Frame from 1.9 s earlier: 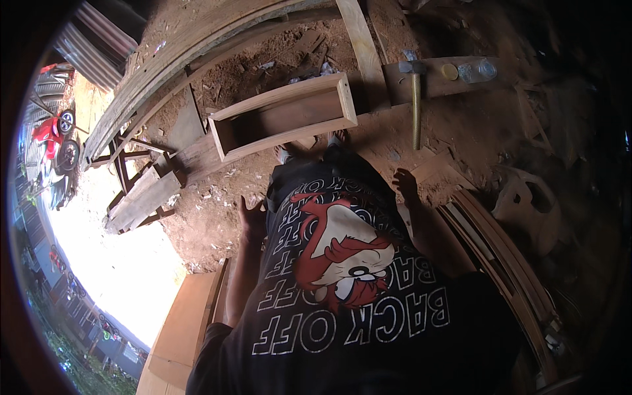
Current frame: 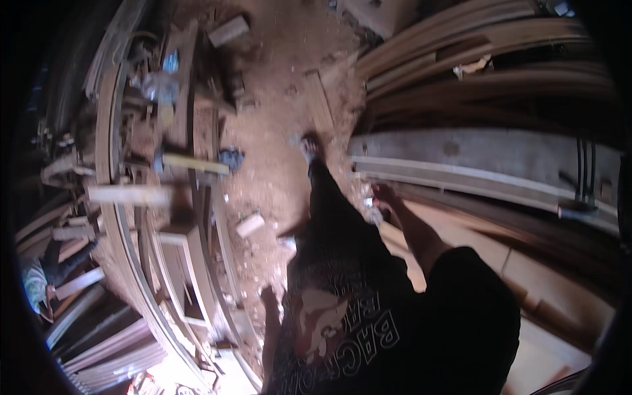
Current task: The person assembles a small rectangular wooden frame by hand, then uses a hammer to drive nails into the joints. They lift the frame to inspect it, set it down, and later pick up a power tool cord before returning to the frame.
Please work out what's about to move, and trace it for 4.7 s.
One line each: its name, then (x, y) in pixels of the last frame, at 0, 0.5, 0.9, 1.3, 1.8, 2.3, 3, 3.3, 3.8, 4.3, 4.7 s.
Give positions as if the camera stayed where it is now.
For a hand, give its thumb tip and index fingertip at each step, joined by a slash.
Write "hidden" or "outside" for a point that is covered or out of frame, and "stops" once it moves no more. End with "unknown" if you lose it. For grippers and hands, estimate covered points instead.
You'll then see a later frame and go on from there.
left hand: (271, 286)/(273, 286) (270, 172)/(272, 173) (250, 119)/(252, 121) (241, 54)/(244, 52) outside/(282, 2) outside outside outside outside stops
right hand: (369, 197)/(368, 192) outside outside outside (352, 58)/(358, 66) (356, 19)/(358, 25) outside outside outside outside outside

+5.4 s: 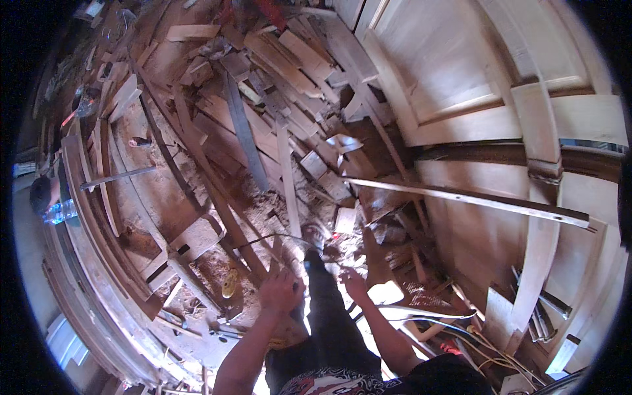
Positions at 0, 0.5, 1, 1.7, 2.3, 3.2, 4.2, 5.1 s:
black power cord: (316, 249) (326, 259) (322, 255) (329, 256) (343, 272) (346, 275) (319, 250) (322, 251)
right hand: (342, 275)/(341, 268) (345, 276)/(348, 267) (344, 280)/(345, 273) (337, 282)/(338, 275) (330, 280)/(330, 276) (328, 277)/(324, 272) (337, 284)/(335, 278) (340, 283)/(339, 276)

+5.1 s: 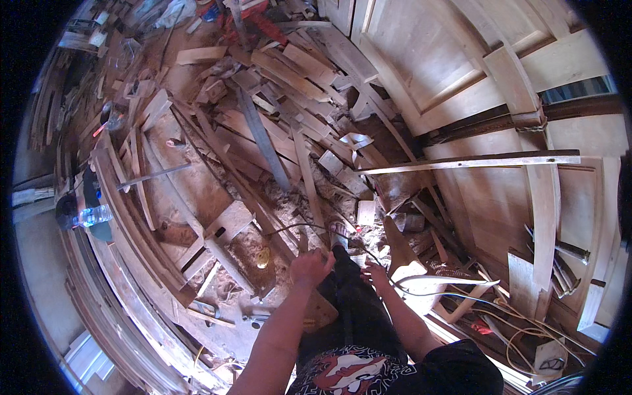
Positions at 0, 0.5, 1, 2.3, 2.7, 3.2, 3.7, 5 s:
black power cord: (346, 238) (339, 235) (345, 236) (424, 229) (397, 262) (408, 292) stops
left hand: (331, 254)/(318, 259) (332, 254)/(317, 256) (334, 253)/(320, 255) (332, 301)/(329, 298) (327, 312)/(325, 308) (308, 310)/(310, 307) (300, 303)/(296, 297) (300, 300)/(297, 297)
right hand: (366, 267)/(364, 262) (358, 259)/(355, 254) (363, 253)/(365, 240) (437, 244)/(436, 237) (392, 267)/(398, 252) (387, 294)/(386, 289) (391, 296)/(389, 293) (468, 270)/(466, 279)

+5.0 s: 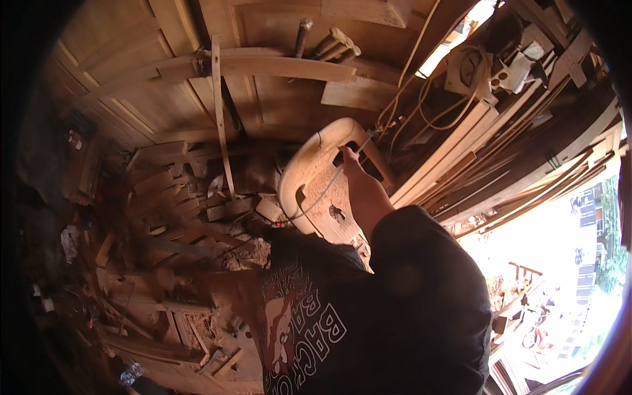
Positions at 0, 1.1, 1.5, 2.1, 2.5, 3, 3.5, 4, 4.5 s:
black power cord: (311, 205) (336, 201) (331, 203) (329, 213) stops
yellow extension cord: (400, 94) (415, 88) (400, 84) (421, 76) (418, 90) (420, 82) (423, 78) (411, 79) (398, 111)
left hand: (245, 290)/(250, 292) (237, 273)/(240, 279) (242, 281)/(245, 286) (245, 287)/(247, 290) (244, 280)/(246, 284) (244, 276)/(247, 280) (245, 274)/(247, 277) (245, 279)/(248, 281) (251, 283)/(255, 283)
right hand: (338, 146)/(356, 152) (409, 91)/(404, 93) (388, 87)/(392, 82) (426, 83)/(423, 83) (413, 91)/(409, 92) (422, 84)/(419, 83) (429, 86)/(430, 80) (411, 83)/(410, 74) (406, 148)/(402, 149)

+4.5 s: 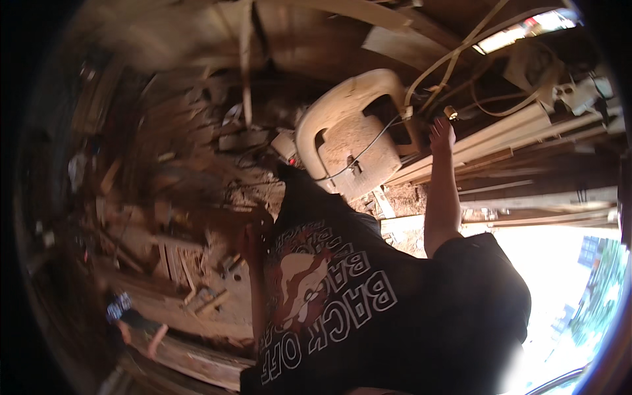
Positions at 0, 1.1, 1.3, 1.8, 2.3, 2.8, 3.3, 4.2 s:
black power cord: (346, 168) (366, 191) (396, 180) (386, 179) (218, 198) stops
long thin wooden strip with holes: (246, 59) (246, 59) (246, 59) (246, 59) (246, 59) (246, 59) (281, 108) (269, 73)
left hand: (250, 225)/(254, 224) (253, 257)/(256, 255) (254, 260)/(258, 258) (255, 248)/(259, 245) (255, 244)/(257, 242) (244, 215)/(246, 212) (235, 166)/(233, 164) (219, 178)/(220, 179)
right hand: (444, 118)/(439, 118) (332, 196)/(328, 190) (358, 216)/(357, 210) (352, 187)/(352, 179) (332, 115)/(328, 100) (308, 93)/(302, 86) (265, 105)/(250, 97) (266, 88)/(256, 95)

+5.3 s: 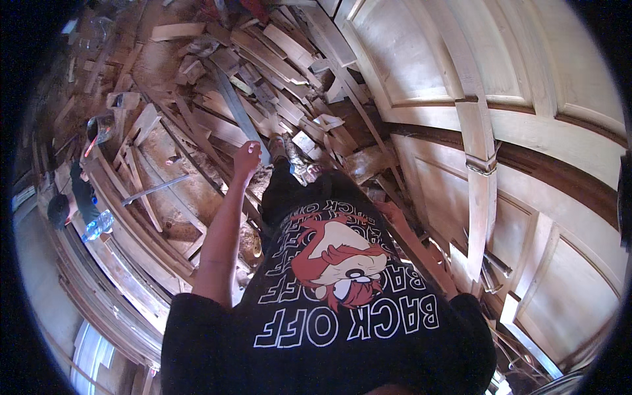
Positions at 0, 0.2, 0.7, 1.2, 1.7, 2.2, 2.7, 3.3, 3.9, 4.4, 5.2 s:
long thin wooden strip with holes: (400, 237) (408, 209) (418, 211) (427, 190) (422, 187) stops
short flat wooden plank: (338, 136) (338, 136) (338, 136) (338, 136) (338, 136) (338, 136) (338, 136) (335, 128) (350, 111) (335, 89) (315, 144)
left hand: (257, 145)/(259, 143) (258, 141)/(260, 142) (243, 147)/(245, 149) (259, 144)/(260, 145) (278, 152)/(282, 153) (287, 195)/(285, 194) (309, 213)/(300, 207) (313, 214)/(303, 210) (311, 214)/(303, 209) (309, 182)/(300, 177) (328, 169)/(298, 155)
right hand: (378, 210)/(375, 203) (383, 197)/(384, 187) (402, 204)/(407, 196) (435, 188)/(432, 191) (379, 187)/(381, 183) (342, 163)/(341, 161) (345, 136)/(347, 133) (335, 137)/(340, 133) (355, 126)/(359, 122) (351, 97)/(354, 97) (309, 153)/(315, 140)

